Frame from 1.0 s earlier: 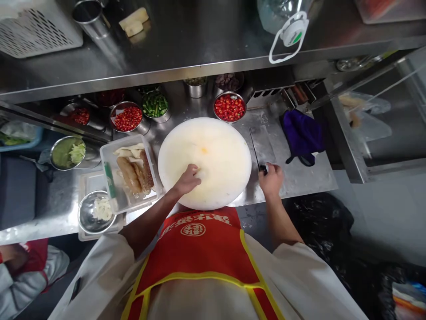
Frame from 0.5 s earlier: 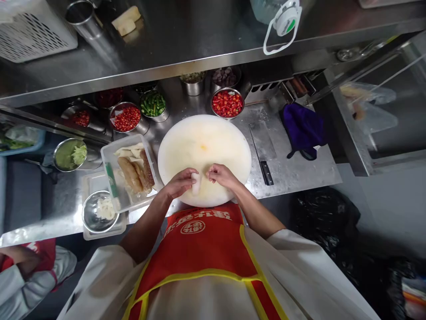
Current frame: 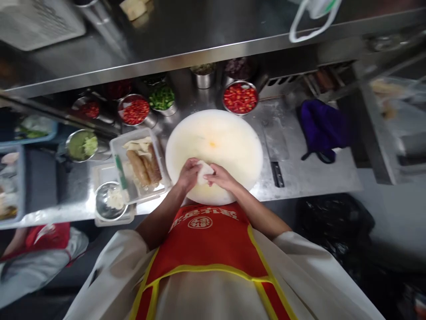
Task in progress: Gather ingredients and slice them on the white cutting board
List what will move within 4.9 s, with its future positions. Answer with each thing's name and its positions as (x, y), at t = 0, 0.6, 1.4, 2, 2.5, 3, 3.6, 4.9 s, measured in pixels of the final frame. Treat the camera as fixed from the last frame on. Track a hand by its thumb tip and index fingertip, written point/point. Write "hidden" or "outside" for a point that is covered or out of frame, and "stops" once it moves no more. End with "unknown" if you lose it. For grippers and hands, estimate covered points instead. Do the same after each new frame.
cleaver with black handle: (274, 151) (274, 151) (274, 151) (274, 151) (277, 149) (277, 169) (223, 172) (216, 168)
pale white food piece: (204, 172) (202, 174) (208, 164) (210, 161) (209, 160) (210, 160) (211, 158) (211, 151)
left hand: (206, 166)/(199, 163) (202, 178)/(201, 177) (203, 166)/(203, 165) (203, 169)/(210, 167) (208, 170)/(213, 167) (210, 167)/(211, 166) (210, 167)/(212, 165) (210, 165)/(209, 167)
right hand: (205, 178)/(209, 175) (201, 178)/(207, 174) (199, 174)/(203, 167) (208, 167)/(214, 163) (274, 172)/(280, 162) (274, 191)/(269, 190) (241, 202)/(236, 197) (232, 194)/(228, 191)

